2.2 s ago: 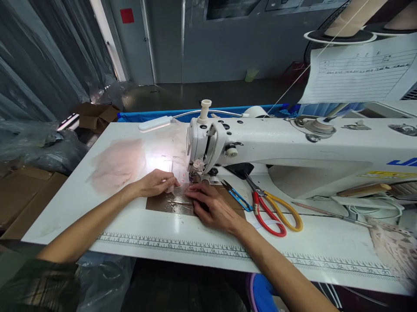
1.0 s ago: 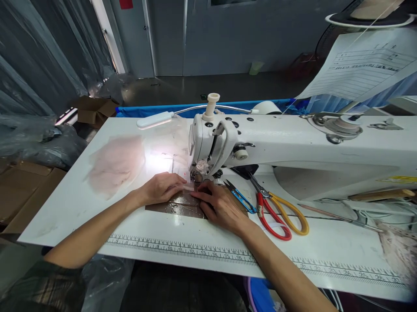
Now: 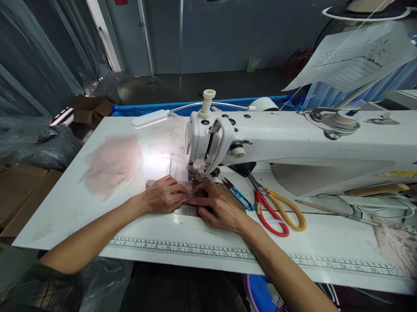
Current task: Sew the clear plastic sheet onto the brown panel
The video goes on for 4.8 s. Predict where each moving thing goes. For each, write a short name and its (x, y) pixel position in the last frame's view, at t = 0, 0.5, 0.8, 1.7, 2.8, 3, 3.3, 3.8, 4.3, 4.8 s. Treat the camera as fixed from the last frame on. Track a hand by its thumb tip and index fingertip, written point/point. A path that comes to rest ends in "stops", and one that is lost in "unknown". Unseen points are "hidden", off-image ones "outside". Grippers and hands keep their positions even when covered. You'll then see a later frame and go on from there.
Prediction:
blue thread snips: (239, 196) (239, 196) (239, 196) (215, 191) (195, 188) (195, 187) (209, 186) (238, 185) stops
sheer pale pink sheet: (185, 191) (185, 189) (185, 189) (180, 181) (178, 176) (178, 174) (180, 180) (185, 185) stops
left hand: (185, 197)/(185, 199) (183, 199)/(186, 200) (185, 197)/(187, 197) (186, 191)/(184, 173) (184, 189)/(181, 170) (185, 188)/(181, 169) (188, 204)/(190, 183) (184, 187)/(189, 186) (185, 196)/(190, 194) (183, 198)/(185, 198)
right hand: (201, 206)/(185, 202) (198, 196)/(188, 188) (203, 193)/(191, 188) (212, 193)/(210, 197) (186, 185)/(190, 188) (187, 183)/(191, 187) (213, 188)/(211, 188) (200, 200)/(187, 191) (199, 204)/(188, 199) (202, 194)/(189, 187)

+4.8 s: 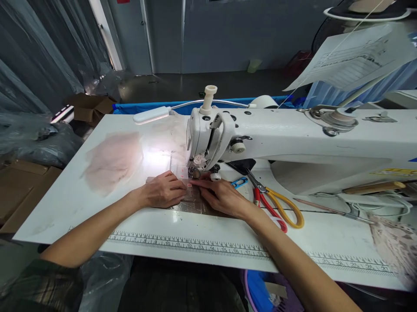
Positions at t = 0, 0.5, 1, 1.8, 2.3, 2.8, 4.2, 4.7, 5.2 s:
sheer pale pink sheet: (184, 182) (184, 183) (184, 182) (183, 171) (182, 166) (181, 162) (180, 143) hidden hidden
sheer pale pink sheet: hidden hidden hidden hidden hidden hidden hidden (115, 158) (123, 164)
left hand: (183, 194)/(185, 196) (181, 194)/(182, 196) (181, 202)/(182, 199) (183, 200)/(184, 189) (184, 197)/(185, 183) (185, 195)/(187, 177) (181, 142)/(178, 141) (135, 157)/(136, 153) (132, 159)/(135, 169)
right hand: (202, 191)/(189, 185) (201, 194)/(189, 187) (199, 197)/(187, 190) (198, 192)/(190, 183) (197, 189)/(191, 180) (207, 182)/(198, 183) (204, 186)/(201, 177) (203, 188)/(198, 178) (204, 183)/(200, 175)

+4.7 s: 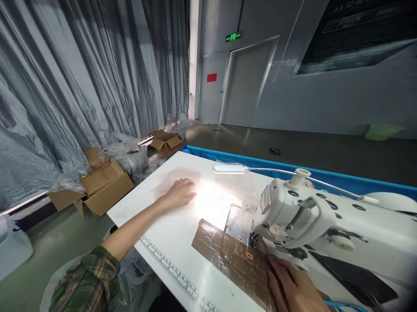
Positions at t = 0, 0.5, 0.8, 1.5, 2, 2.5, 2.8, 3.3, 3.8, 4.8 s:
sheer pale pink sheet: (179, 188) (186, 197) (222, 278) (226, 273) (222, 274) (224, 261) (230, 258) (236, 264) (234, 261) (241, 254)
left hand: (196, 194)/(196, 191) (195, 196)/(193, 205) (228, 310)/(228, 297) (226, 237)/(223, 237) (225, 217)/(224, 219) (237, 207)/(245, 209) (232, 227)/(242, 237) (247, 293)/(250, 257) (236, 289)/(247, 246) (242, 271)/(240, 270)
right hand: (269, 275)/(261, 255) (270, 268)/(265, 254) (271, 268)/(265, 254) (249, 279)/(241, 261) (247, 274)/(239, 274) (257, 260)/(254, 265) (258, 259)/(255, 265) (251, 267)/(255, 261) (258, 273)/(256, 268) (270, 279)/(254, 268)

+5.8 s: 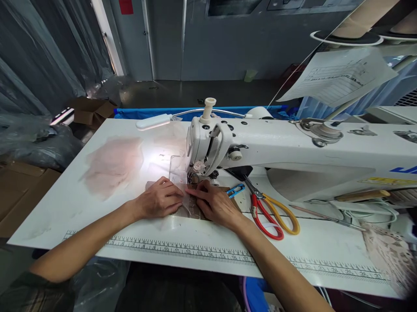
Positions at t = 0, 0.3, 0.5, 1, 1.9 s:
left hand: (182, 201)/(180, 203) (182, 203)/(180, 206) (182, 203)/(179, 207) (182, 205)/(179, 206) (181, 190)/(184, 189)
right hand: (199, 197)/(185, 189) (198, 198)/(186, 189) (198, 198)/(186, 190) (200, 200)/(187, 190) (198, 206)/(184, 202)

